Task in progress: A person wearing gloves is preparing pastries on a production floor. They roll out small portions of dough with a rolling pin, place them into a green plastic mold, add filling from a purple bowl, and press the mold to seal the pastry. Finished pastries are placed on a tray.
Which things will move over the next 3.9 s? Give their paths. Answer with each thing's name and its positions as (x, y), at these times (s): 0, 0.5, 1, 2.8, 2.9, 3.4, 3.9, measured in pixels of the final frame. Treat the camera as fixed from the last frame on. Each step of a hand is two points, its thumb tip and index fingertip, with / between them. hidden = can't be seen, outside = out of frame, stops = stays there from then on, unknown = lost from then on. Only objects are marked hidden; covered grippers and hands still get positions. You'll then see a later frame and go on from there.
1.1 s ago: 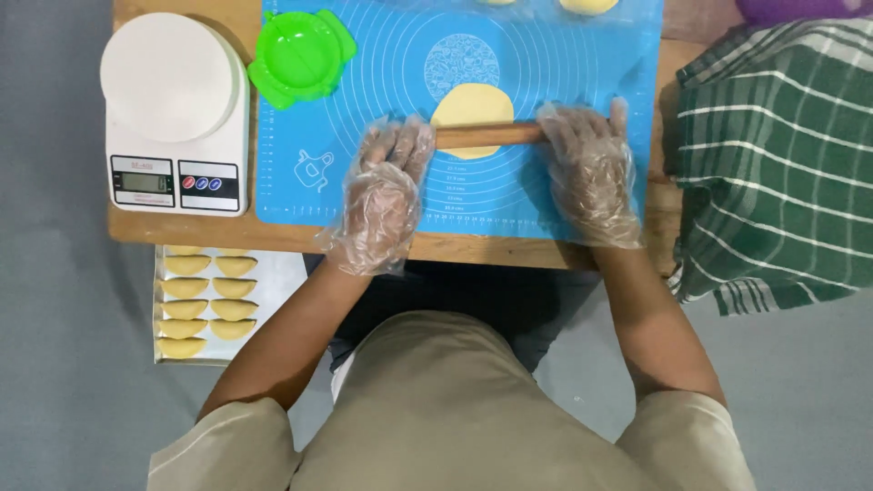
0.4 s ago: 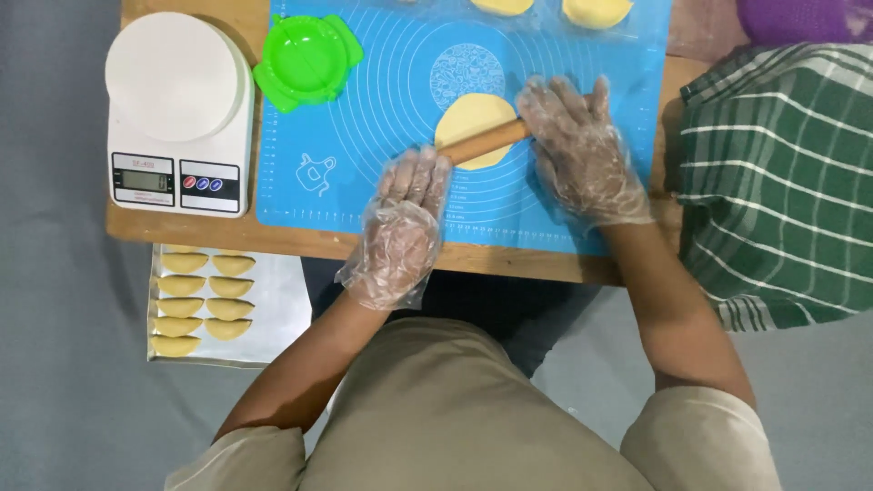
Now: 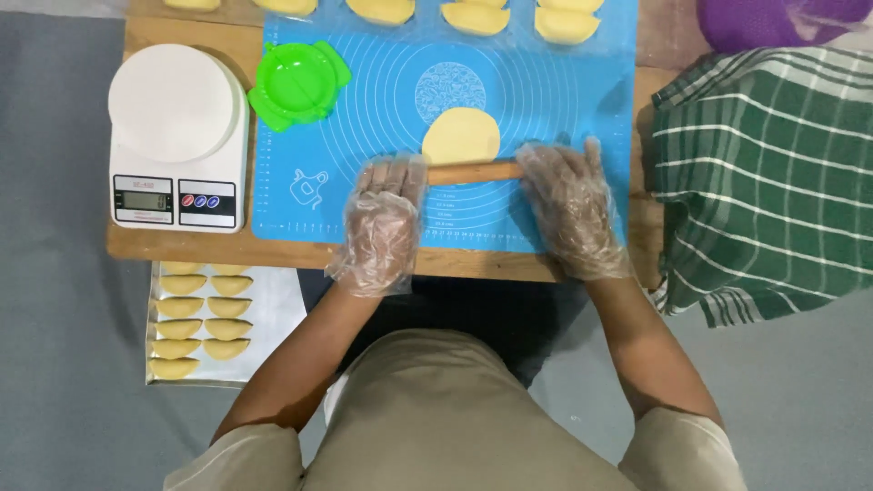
wooden rolling pin: (475, 172) (479, 124) (475, 165) (456, 148) (452, 149) (467, 158) (453, 134)
left hand: (430, 197)/(428, 164) (435, 127)/(420, 83) (404, 164)/(407, 120) (390, 168)/(396, 131) (377, 173)/(371, 147) (417, 214)/(422, 181) (401, 145)/(404, 137)
right hand: (525, 181)/(516, 151) (536, 139)/(518, 79) (515, 213)/(534, 162) (502, 164)/(509, 123) (499, 149)/(505, 111) (512, 128)/(508, 116) (488, 115)/(496, 86)

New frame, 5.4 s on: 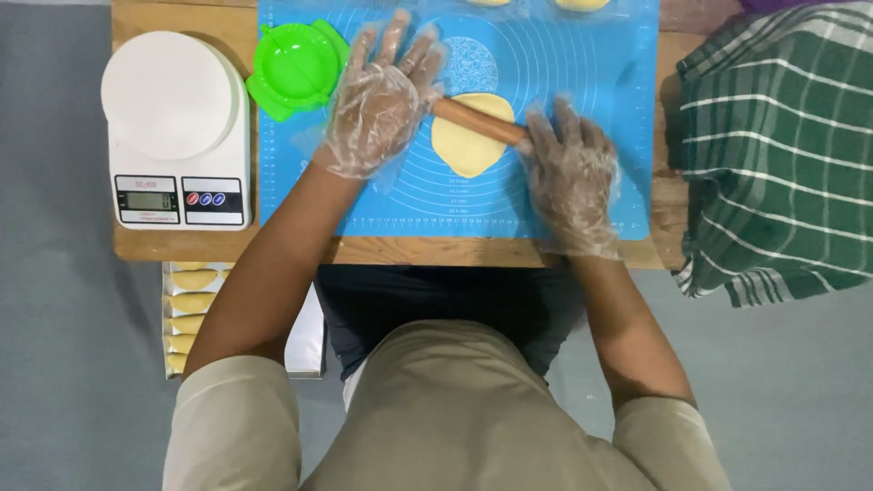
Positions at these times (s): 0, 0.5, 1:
wooden rolling pin: (479, 121) (495, 101) (506, 109)
left hand: (368, 39)/(412, 12) (449, 79)/(460, 35) (433, 47)/(440, 35)
right hand: (523, 141)/(534, 108) (525, 117)/(564, 62) (524, 130)/(554, 111)

